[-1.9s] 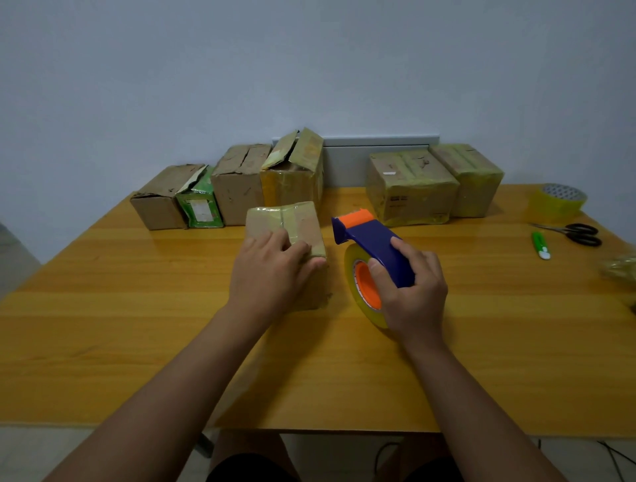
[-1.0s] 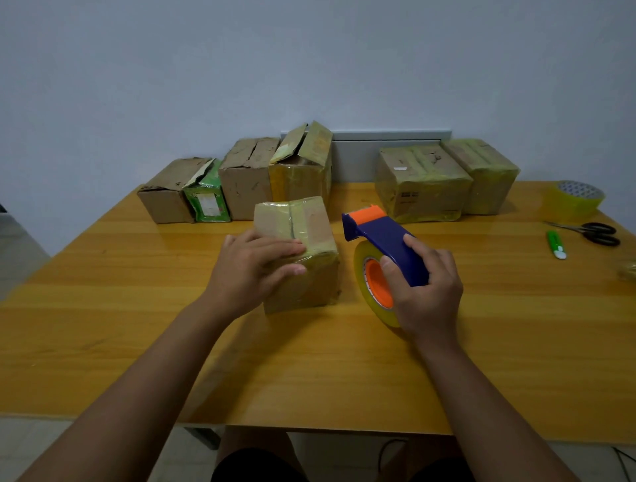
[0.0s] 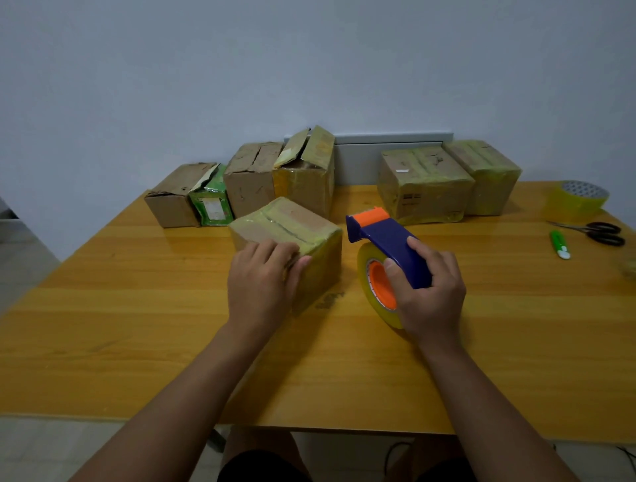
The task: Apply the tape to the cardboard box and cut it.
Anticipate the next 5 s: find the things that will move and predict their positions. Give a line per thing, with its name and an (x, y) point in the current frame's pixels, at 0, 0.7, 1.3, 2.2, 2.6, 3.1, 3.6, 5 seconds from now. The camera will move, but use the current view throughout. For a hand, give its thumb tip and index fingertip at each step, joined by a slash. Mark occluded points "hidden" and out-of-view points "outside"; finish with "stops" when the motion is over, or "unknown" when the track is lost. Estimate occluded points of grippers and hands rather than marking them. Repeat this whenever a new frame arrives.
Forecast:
blue and orange tape dispenser with tape roll: (389, 261) (390, 262) (389, 263) (390, 263) (392, 265) (393, 265) (394, 266) (406, 276)
small taped cardboard box with diamond label: (287, 250) (259, 263) (257, 265) (256, 264) (269, 250) (275, 246) (270, 245) (289, 274)
left hand: (306, 256)/(292, 252) (312, 272)/(296, 251) (305, 262)/(296, 246) (321, 261)/(298, 249) (264, 268)/(281, 237) (260, 251)/(271, 230) (308, 238)/(287, 231) (318, 200)/(337, 250)
right hand: (391, 263)/(408, 238) (390, 263)/(410, 237) (388, 264)/(411, 237) (391, 265)/(412, 238) (395, 267)/(414, 241) (395, 269)/(414, 243) (398, 270)/(417, 242) (442, 275)/(441, 231)

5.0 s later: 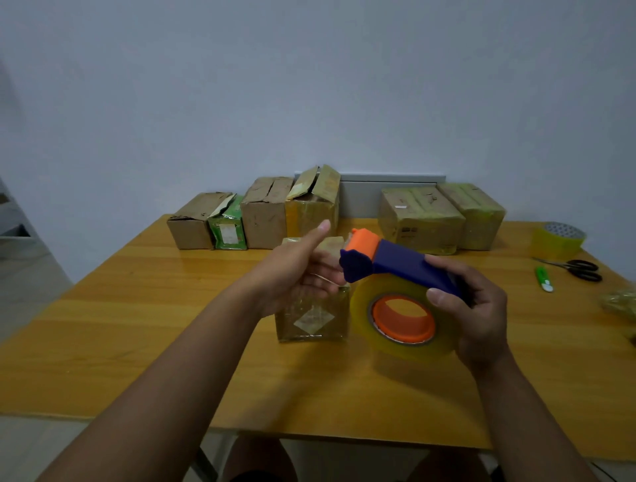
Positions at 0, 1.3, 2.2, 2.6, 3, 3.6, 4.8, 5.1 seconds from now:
blue and orange tape dispenser with tape roll: (404, 293) (424, 297) (383, 291) (392, 292) (391, 293) (389, 299) stops
small taped cardboard box with diamond label: (313, 295) (313, 295) (313, 295) (313, 295) (313, 295) (313, 295) (302, 285) (301, 287)
left hand: (332, 228)/(346, 271) (286, 238)/(292, 247) (249, 255)/(253, 265) (256, 261)/(252, 273) (258, 266)/(252, 280) (260, 271)/(249, 286) (297, 314)/(303, 285) (310, 314)/(307, 280)
right hand: (433, 292)/(432, 257) (441, 294)/(429, 260) (395, 282)/(384, 255) (401, 280)/(390, 253) (397, 281)/(384, 254) (393, 289)/(382, 262) stops

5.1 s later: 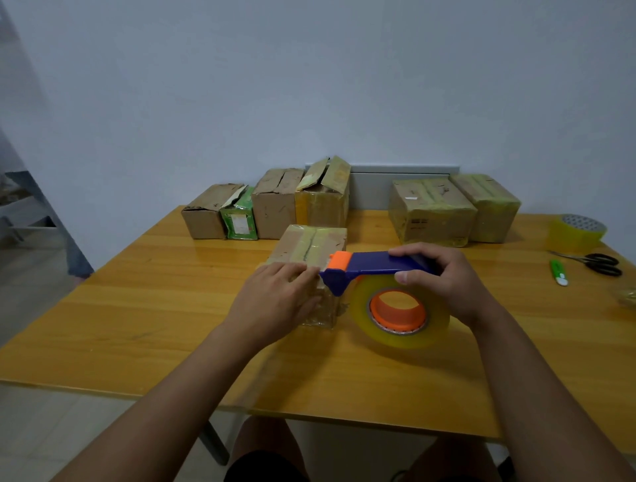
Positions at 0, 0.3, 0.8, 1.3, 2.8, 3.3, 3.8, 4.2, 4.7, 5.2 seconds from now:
blue and orange tape dispenser with tape roll: (394, 292) (395, 293) (424, 300) (411, 314) (386, 280) stops
left hand: (316, 301)/(314, 269) (333, 304)/(322, 270) (327, 295)/(322, 272) (329, 286)/(334, 269) (336, 266)/(333, 268) (339, 279)/(328, 266) (338, 279)/(332, 269) (328, 283)/(327, 270) (323, 277)/(317, 259) (313, 281)/(308, 269)
right hand: (399, 277)/(387, 254) (400, 278)/(389, 255) (431, 290)/(414, 263) (388, 300)/(383, 288) (385, 281)/(404, 257) stops

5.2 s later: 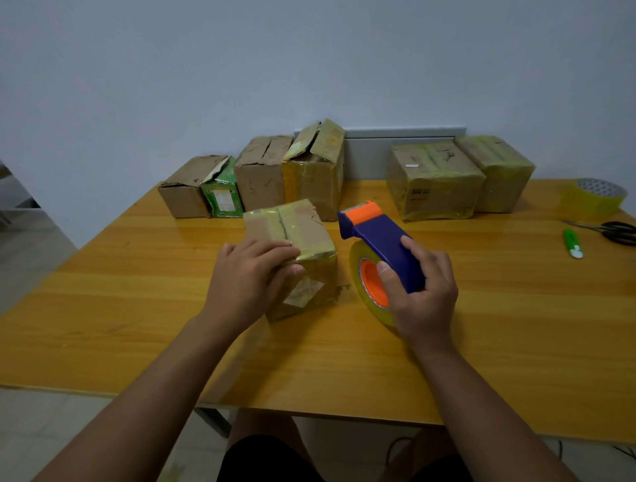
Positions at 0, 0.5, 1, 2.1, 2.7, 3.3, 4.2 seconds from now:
small taped cardboard box with diamond label: (292, 256) (279, 254) (279, 254) (273, 254) stops
left hand: (301, 266)/(296, 251) (300, 263)/(284, 253) (290, 256)/(291, 254) (310, 265)/(297, 242) (311, 267)/(304, 244) (312, 250)/(310, 239) (313, 260)/(305, 241)

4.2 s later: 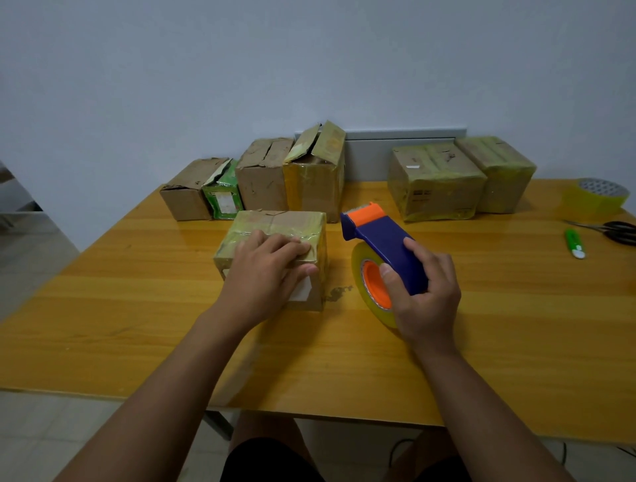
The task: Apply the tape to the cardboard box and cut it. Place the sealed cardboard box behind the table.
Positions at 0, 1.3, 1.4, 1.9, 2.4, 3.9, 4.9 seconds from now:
blue and orange tape dispenser with tape roll: (384, 261) (385, 262) (386, 262) (386, 259) (452, 254) (450, 226) (447, 234)
small taped cardboard box with diamond label: (273, 258) (286, 247) (285, 247) (290, 245) (346, 254) (380, 166) (370, 164)
left hand: (315, 262)/(307, 243) (285, 262)/(294, 240) (284, 263)/(290, 241) (291, 256)/(301, 234) (336, 261)/(350, 240) (372, 183)/(371, 143) (352, 205)/(328, 172)
right hand: (388, 266)/(409, 237) (388, 267)/(410, 236) (388, 266)/(411, 238) (392, 260)/(411, 233) (457, 250)/(484, 228) (450, 233)/(471, 211) (443, 236)/(469, 215)

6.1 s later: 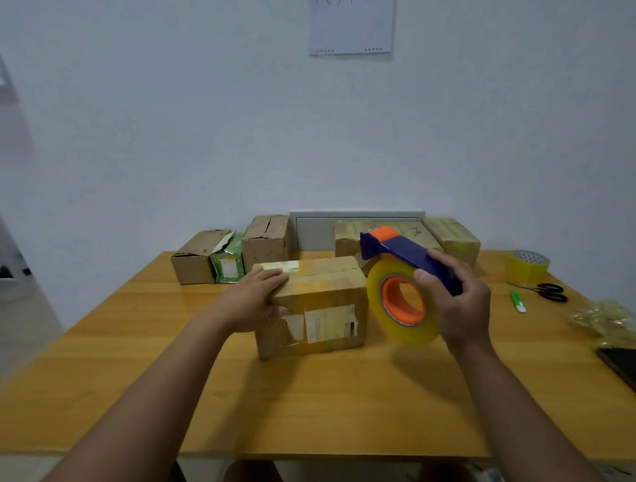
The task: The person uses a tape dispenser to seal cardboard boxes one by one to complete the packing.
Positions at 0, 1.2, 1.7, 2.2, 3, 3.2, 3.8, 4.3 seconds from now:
blue and orange tape dispenser with tape roll: (405, 280) (350, 243) (347, 244) (348, 232) (359, 247) stops
larger cardboard box with yellow tape and white label: (311, 305) (325, 307) stops
left hand: (286, 308)/(290, 268) (293, 213)/(306, 230) (282, 223)/(298, 239) (275, 224)/(286, 228) (252, 275)/(257, 280) (255, 282)/(262, 288) (259, 286)/(267, 288) (256, 288)/(260, 288)
right hand: (421, 274)/(427, 250) (365, 226)/(354, 209) (362, 227)/(351, 209) (357, 217)/(346, 199) (351, 228)/(338, 219) stops

